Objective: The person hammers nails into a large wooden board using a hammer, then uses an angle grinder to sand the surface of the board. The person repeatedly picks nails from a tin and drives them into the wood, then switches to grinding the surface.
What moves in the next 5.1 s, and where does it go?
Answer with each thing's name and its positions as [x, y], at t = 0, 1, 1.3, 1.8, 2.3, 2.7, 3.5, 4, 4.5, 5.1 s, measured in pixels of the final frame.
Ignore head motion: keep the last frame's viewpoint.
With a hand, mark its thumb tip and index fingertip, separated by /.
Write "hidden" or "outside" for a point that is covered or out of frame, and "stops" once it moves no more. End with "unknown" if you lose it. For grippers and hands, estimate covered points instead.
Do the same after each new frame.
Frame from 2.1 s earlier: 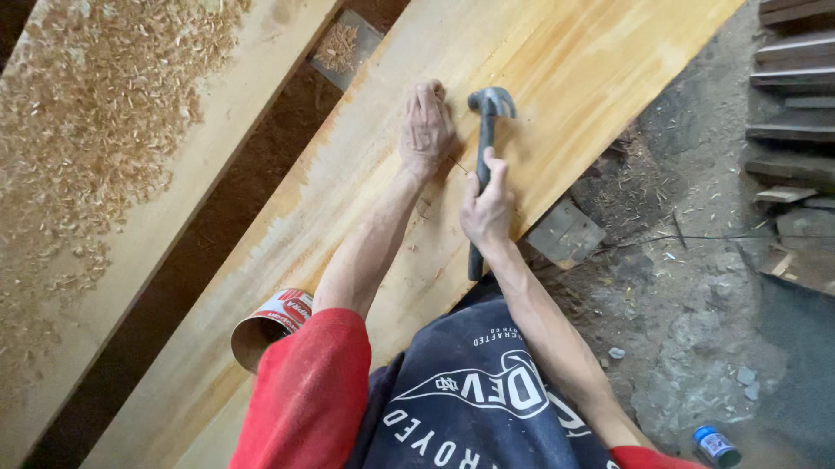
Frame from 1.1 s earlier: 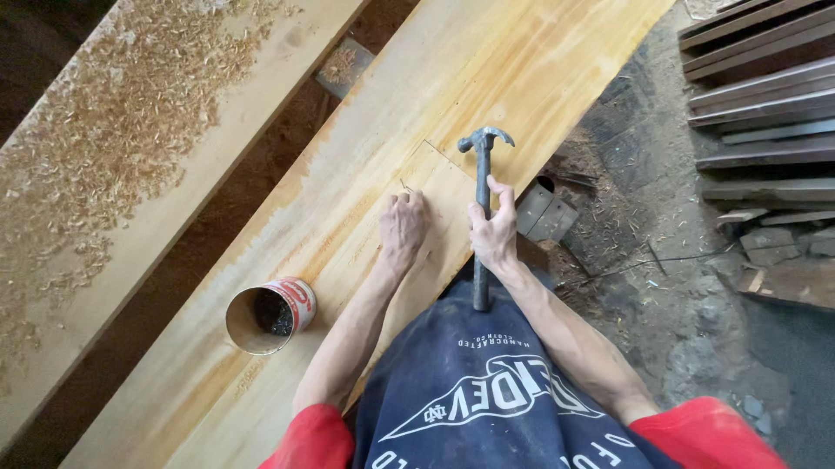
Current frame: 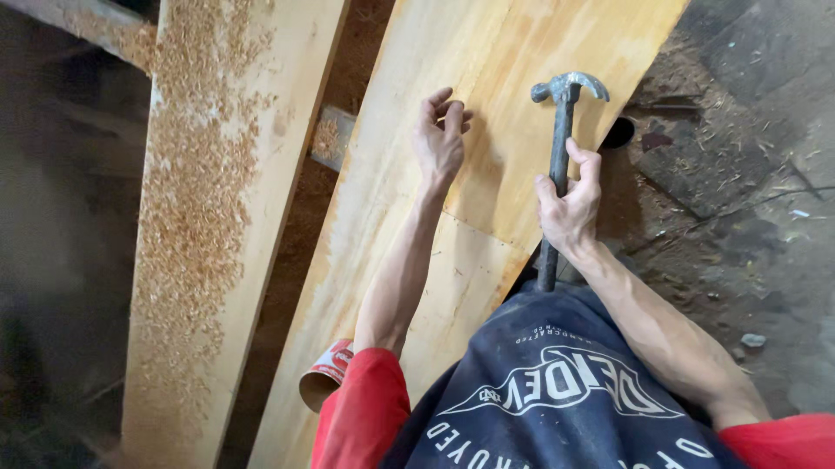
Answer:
claw hammer: [560, 156] [534, 126] [531, 128] [533, 124] [525, 122] [521, 117] [526, 116] [507, 126] [500, 122] [497, 121]
small steel nail: [450, 112] [479, 67] [482, 65] [487, 61] [492, 57] [488, 59] [489, 57] hidden hidden hidden
left hand: [456, 105]/[448, 92] [487, 68]/[478, 55] [473, 68]/[467, 61] [480, 61]/[473, 57] [486, 62]/[484, 55] [487, 64]/[485, 53] [486, 59]/[473, 35] [477, 63]/[465, 44] [452, 64]/[451, 41] [446, 66]/[444, 46]
right hand: [540, 180]/[568, 146] [515, 152]/[542, 117] [515, 154]/[541, 119] [516, 151]/[542, 116] [509, 150]/[534, 115] [507, 143]/[530, 114] [505, 137]/[532, 109] [499, 142]/[521, 114] [498, 140]/[518, 114] [500, 140]/[515, 110]

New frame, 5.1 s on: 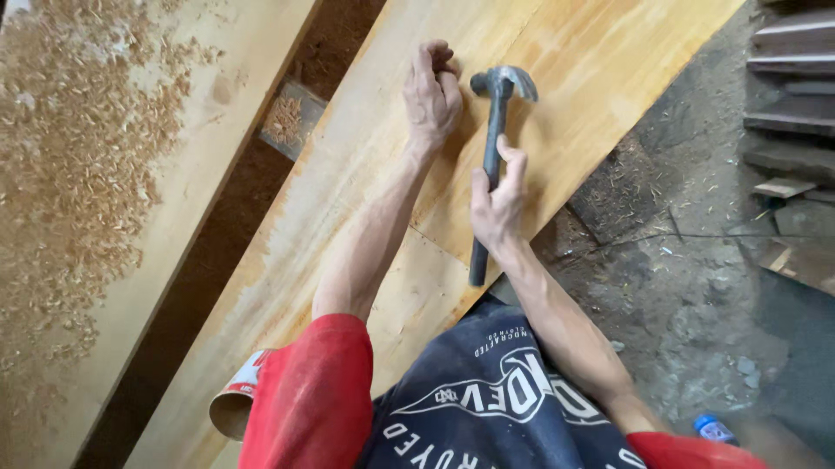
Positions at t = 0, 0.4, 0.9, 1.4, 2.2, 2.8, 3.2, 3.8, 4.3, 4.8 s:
claw hammer: [492, 152] [514, 153] [481, 208] [430, 270] [456, 237] [457, 234] [422, 254] [389, 260] [379, 255] [386, 262]
left hand: [439, 75]/[444, 52] [425, 71]/[426, 49] [340, 260]/[333, 251] [360, 299]/[345, 296] [367, 214]/[370, 210] [363, 232]/[359, 226] [363, 234]/[354, 230] [369, 232]/[348, 229] [369, 235]/[339, 232] [353, 248]/[332, 239]
right hand: [491, 173]/[513, 146] [494, 172]/[518, 143] [478, 228]/[485, 199] [428, 286]/[427, 257] [460, 258]/[455, 223] [459, 258]/[454, 220] [426, 273]/[413, 239] [390, 274]/[378, 241] [375, 264]/[365, 235] [395, 266]/[376, 249]

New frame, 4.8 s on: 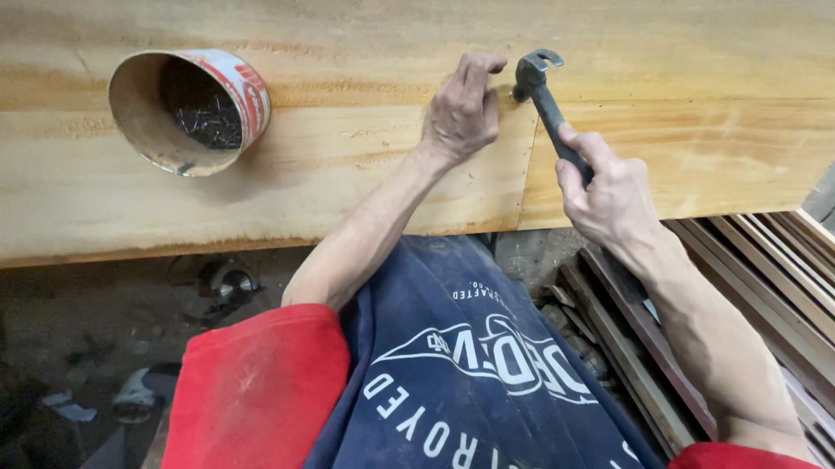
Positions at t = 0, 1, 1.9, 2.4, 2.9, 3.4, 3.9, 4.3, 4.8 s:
claw hammer: [566, 149] [565, 176] [542, 196] [501, 167] [499, 145] [511, 127] [525, 126] [480, 170] [508, 162]
left hand: [482, 89]/[498, 60] [489, 117]/[487, 87] [437, 88]/[439, 78] [437, 93]/[441, 83] [433, 92]/[425, 67] [430, 90]/[415, 61] [406, 80]/[399, 59] stops
right hand: [573, 161]/[575, 129] [554, 199]/[571, 175] [534, 210]/[550, 179] [493, 184]/[505, 151] [490, 158]/[496, 121] [497, 140]/[504, 102] [508, 145]/[516, 110] [483, 179]/[494, 151] [489, 193]/[502, 171]

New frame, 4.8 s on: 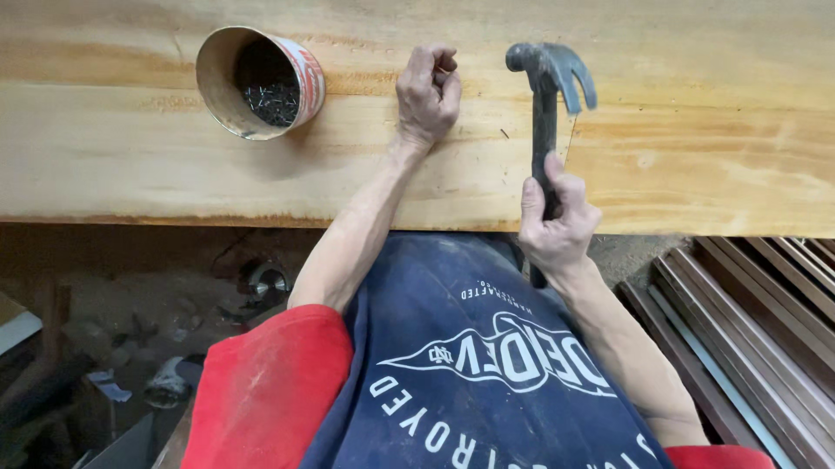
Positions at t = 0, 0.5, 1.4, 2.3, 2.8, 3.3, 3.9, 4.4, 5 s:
claw hammer: [544, 146] [555, 204] [468, 256] [454, 239] [416, 178] [419, 178] [412, 171] [403, 164] [400, 168]
small steel nail: [504, 133] [483, 134] [447, 135] [439, 87] [441, 102] [442, 109] hidden hidden hidden
left hand: [447, 73]/[448, 56] [493, 144]/[498, 117] [444, 137]/[443, 130] [438, 94]/[442, 77] [440, 105]/[444, 100] [436, 109]/[440, 106] [428, 120]/[448, 102] [408, 92]/[429, 71] [418, 82]/[431, 62]
right hand: [524, 176]/[538, 154] [542, 213]/[568, 197] [455, 258]/[482, 252] [435, 240]/[464, 237] [395, 185]/[426, 182] [396, 182]/[426, 181] [391, 177]/[423, 176] [387, 171]/[417, 176] [387, 174]/[416, 175]

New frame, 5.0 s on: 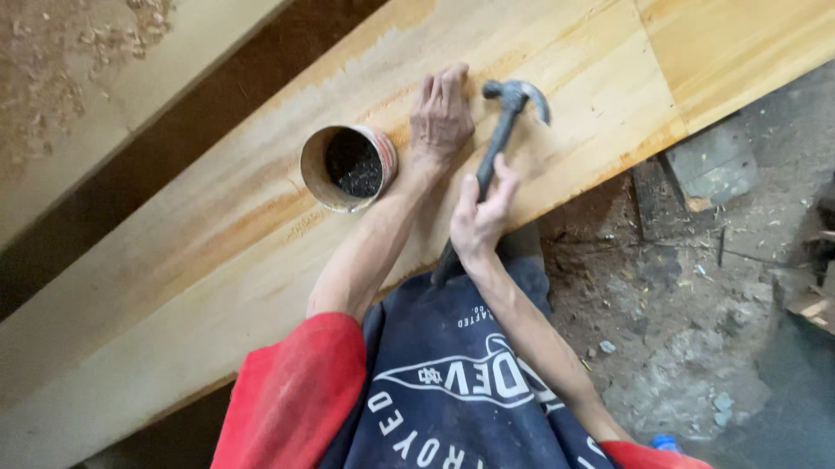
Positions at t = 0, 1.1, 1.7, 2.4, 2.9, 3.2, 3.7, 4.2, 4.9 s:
claw hammer: [489, 164] [497, 161] [518, 157] [492, 184] [406, 205] [415, 198] [464, 197] [516, 175] [496, 176]
red and white tin of nails: [348, 167] [348, 167] [348, 167] [260, 252] [280, 235] [282, 246] [281, 262] [266, 267] [266, 267]
small steel nail: hidden hidden hidden hidden hidden hidden hidden [252, 258] [396, 148]
left hand: [464, 89]/[465, 64] [460, 94]/[463, 74] [397, 205]/[380, 184] [303, 225]/[292, 243] [266, 232]/[277, 229] [273, 246]/[270, 241] [251, 242]/[248, 247] [251, 263]/[248, 257] [394, 152]/[393, 142]
right hand: [481, 176]/[507, 162] [483, 179]/[507, 162] [503, 180]/[528, 149] [485, 201]/[494, 163] [397, 220]/[403, 186] [407, 216]/[419, 186] [447, 212]/[476, 182] [491, 190]/[530, 163] [481, 192]/[507, 157]

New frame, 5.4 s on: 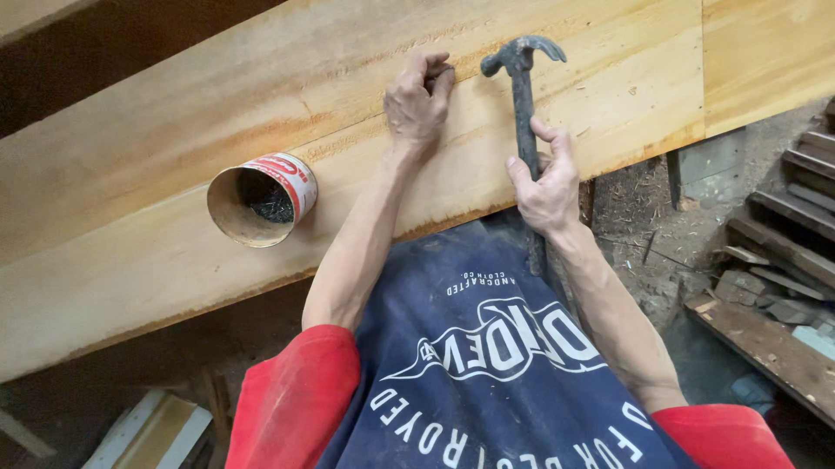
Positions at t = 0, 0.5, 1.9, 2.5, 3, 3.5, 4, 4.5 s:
claw hammer: [526, 138] [505, 123] [519, 101] [517, 85] [498, 164] [425, 169] [431, 197] [454, 206]
left hand: [450, 71]/[443, 56] [447, 75]/[439, 57] [426, 82]/[420, 43] [423, 73]/[415, 43] [425, 70]/[420, 45] [278, 194]/[264, 179] [261, 184]/[259, 177] [230, 196]/[219, 179]
right hand: [513, 159]/[535, 120] [503, 147]/[506, 102] [513, 119]/[514, 72] [514, 120]/[524, 77] [490, 173]/[499, 135] [418, 188]/[432, 147] [421, 212]/[439, 175] [441, 218]/[463, 189]

